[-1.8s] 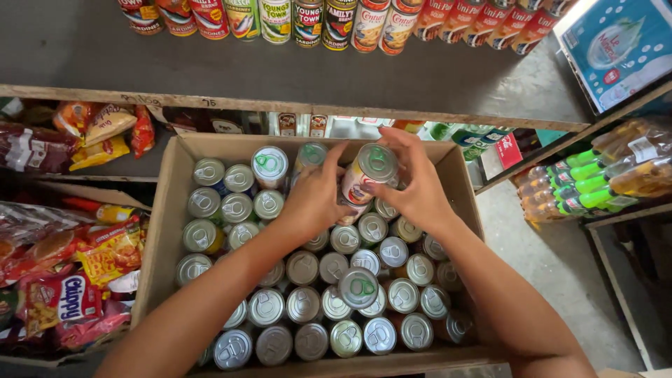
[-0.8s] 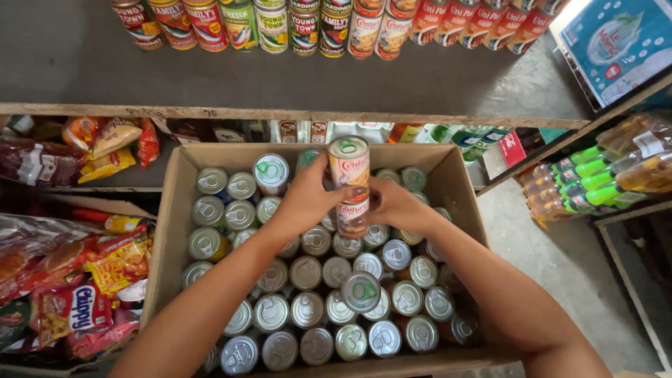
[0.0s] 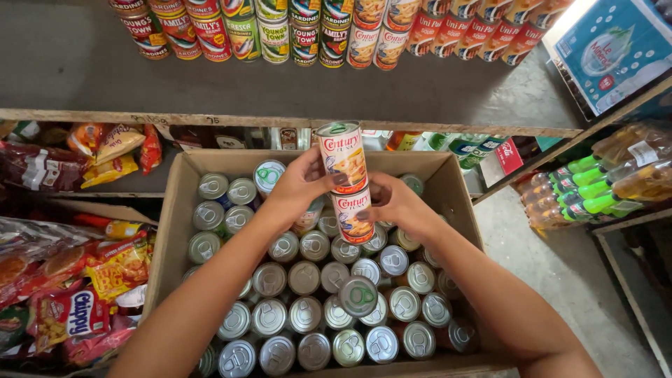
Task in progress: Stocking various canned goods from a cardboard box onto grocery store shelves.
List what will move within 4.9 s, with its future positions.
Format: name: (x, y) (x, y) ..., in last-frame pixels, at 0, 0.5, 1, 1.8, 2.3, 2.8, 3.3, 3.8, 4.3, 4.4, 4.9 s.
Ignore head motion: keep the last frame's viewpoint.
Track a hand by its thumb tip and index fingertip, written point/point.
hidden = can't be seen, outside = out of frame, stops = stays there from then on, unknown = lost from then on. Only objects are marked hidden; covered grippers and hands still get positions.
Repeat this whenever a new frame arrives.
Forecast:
white Century tuna can: (343, 156) (345, 158) (380, 109) (435, 41) (447, 19) (447, 4) outside stops
white Century tuna can: (354, 215) (350, 217) (363, 172) (413, 94) (422, 71) (423, 56) (423, 55) (417, 45) stops
white Century tuna can: (270, 177) (270, 177) (270, 177) (270, 177) (270, 177) (270, 177) (270, 177) (275, 175) (281, 173) (283, 175) (333, 209)
white Century tuna can: (307, 217) (307, 217) (307, 217) (307, 217) (307, 217) (307, 217) (307, 217) (307, 217) (291, 209) (292, 209) (313, 177)
left hand: (341, 178)/(341, 151) (343, 181)/(343, 151) (375, 153)/(363, 121) (432, 72)/(425, 38) (424, 81)/(417, 39) (426, 90)/(422, 42) (423, 89)/(425, 43) (311, 145)/(308, 122) (281, 192)/(270, 146) (283, 196)/(271, 151) (344, 221)/(320, 179)
right hand: (361, 217)/(350, 182) (357, 218)/(344, 182) (374, 176)/(369, 135) (422, 93)/(436, 57) (426, 68)/(451, 47) (422, 55)/(449, 34) (438, 48)/(462, 24) (359, 167)/(361, 134) (317, 218)/(311, 178) (323, 219)/(315, 178) (351, 187)/(375, 122)

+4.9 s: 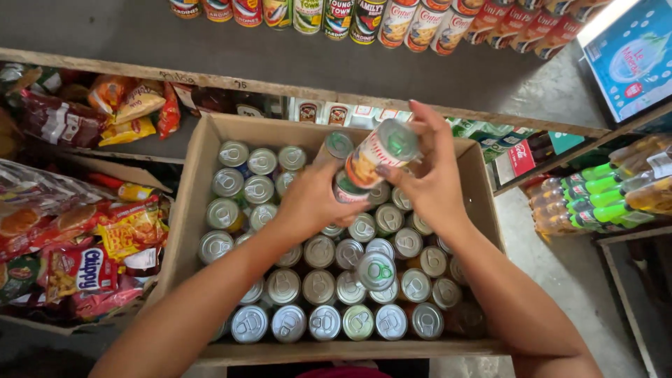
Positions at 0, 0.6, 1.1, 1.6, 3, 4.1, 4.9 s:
white Century tuna can: (350, 192) (349, 215) (355, 225) (360, 206) (480, 70) (490, 45) hidden
white Century tuna can: (380, 153) (374, 165) (379, 164) (377, 148) (522, 22) outside hidden
left hand: (365, 206)/(344, 160) (376, 217)/(372, 169) (376, 212)/(380, 182) (378, 197)/(376, 156) (492, 66)/(487, 32) (499, 66)/(487, 42) (330, 156)/(327, 124)
right hand: (379, 172)/(413, 106) (384, 171)/(398, 106) (403, 163)/(380, 116) (418, 186)/(391, 118) (476, 81)/(500, 62) (516, 36)/(508, 35) (392, 194)/(382, 157)

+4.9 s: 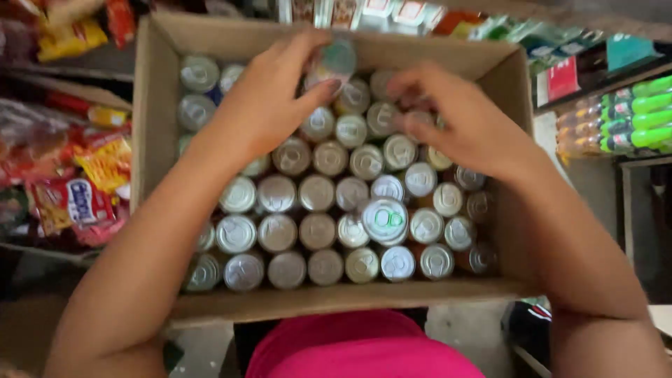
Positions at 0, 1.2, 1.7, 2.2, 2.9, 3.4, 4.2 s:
white Century tuna can: (331, 65) (361, 126) (368, 176) (369, 174) (438, 35) outside outside
white Century tuna can: (383, 219) (467, 85) (404, 112) (397, 110) outside outside outside
left hand: (331, 86)/(328, 41) (351, 118)/(342, 61) (374, 159)/(375, 97) (380, 160)/(369, 98) (468, 15)/outside outside outside
right hand: (407, 135)/(397, 88) (512, 67)/(478, 38) (414, 116)/(412, 58) (418, 104)/(404, 56) (455, 67)/outside outside outside

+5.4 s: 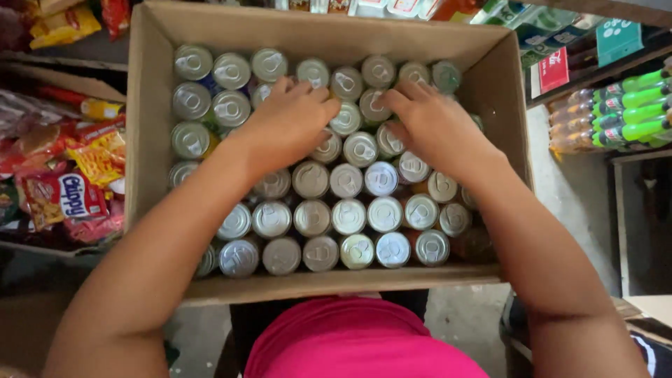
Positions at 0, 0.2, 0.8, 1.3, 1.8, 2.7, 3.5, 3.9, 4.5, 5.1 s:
green Fresca sardines can: (392, 139) (392, 139) (392, 139) (373, 132) (385, 117) (400, 80) (406, 62) (438, 25) outside outside
green 555 sardines can: (360, 149) (360, 149) (360, 149) (345, 141) (350, 144) (370, 151) (372, 132) (405, 78) outside outside
left hand: (323, 139)/(330, 115) (324, 137)/(328, 111) (339, 160)/(352, 126) (346, 157)/(347, 126) (348, 167)/(347, 128) (376, 128)/(376, 108) (385, 124)/(378, 83) (401, 95)/(397, 45) outside outside
right hand: (388, 132)/(383, 106) (391, 133)/(383, 109) (397, 146)/(361, 120) (384, 152)/(367, 127) (392, 138)/(380, 93) (428, 57)/(429, 17) (422, 72)/(416, 20) (453, 40)/outside outside outside

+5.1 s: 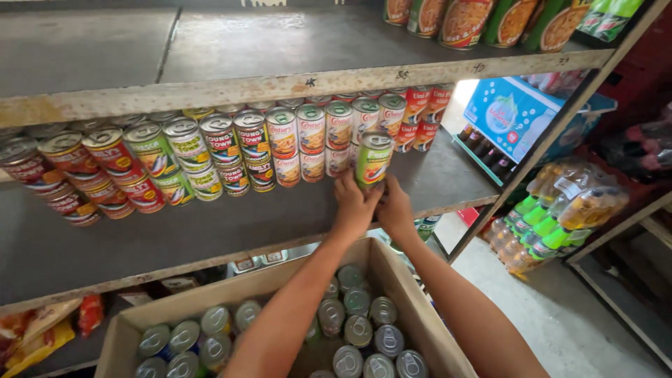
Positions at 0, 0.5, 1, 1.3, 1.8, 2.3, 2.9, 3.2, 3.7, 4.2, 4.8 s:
green Fresca sardines can: (374, 159) (421, 128) (421, 115) (422, 108) stops
green 555 sardines can: (371, 193) (406, 163) (407, 150) (412, 150) hidden hidden hidden hidden hidden hidden hidden
green 555 sardines can: hidden hidden hidden hidden hidden (317, 327) (321, 323) (320, 322) (297, 322) (249, 316) (248, 306)
left hand: (380, 188)/(352, 168) (412, 176)/(392, 152) (411, 176)/(395, 154) (408, 173)/(398, 152) (312, 290)/(316, 261) (273, 359)/(266, 336) (279, 361)/(269, 327) (283, 362)/(272, 321) (307, 354)/(287, 308) (255, 333)/(250, 306) (250, 322)/(248, 298)
right hand: (368, 193)/(378, 180) (412, 166)/(416, 151) (402, 155)/(420, 141) (404, 153)/(422, 139) (343, 220)/(338, 195) (312, 317)/(307, 298) (327, 331)/(313, 297) (324, 334)/(311, 298) (308, 316)/(293, 281) (304, 325)/(303, 296) (312, 288)/(306, 256)

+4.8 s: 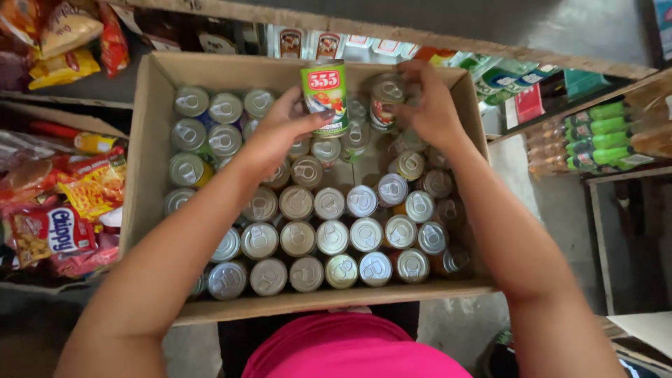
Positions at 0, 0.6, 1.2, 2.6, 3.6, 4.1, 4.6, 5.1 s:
green 555 sardines can: (326, 99) (326, 94) (333, 99) outside outside outside outside hidden
green 555 sardines can: (385, 103) (346, 160) (346, 160) (529, 13) (578, 14) outside outside hidden
left hand: (325, 116)/(323, 92) (330, 121)/(323, 89) (338, 127)/(332, 95) outside (600, 10)/outside outside (615, 16)/outside (388, 114)/(397, 83)
right hand: (390, 111)/(399, 70) (358, 146)/(354, 93) (357, 147)/(356, 94) (556, 3)/outside (584, 13)/outside outside outside (549, 5)/outside

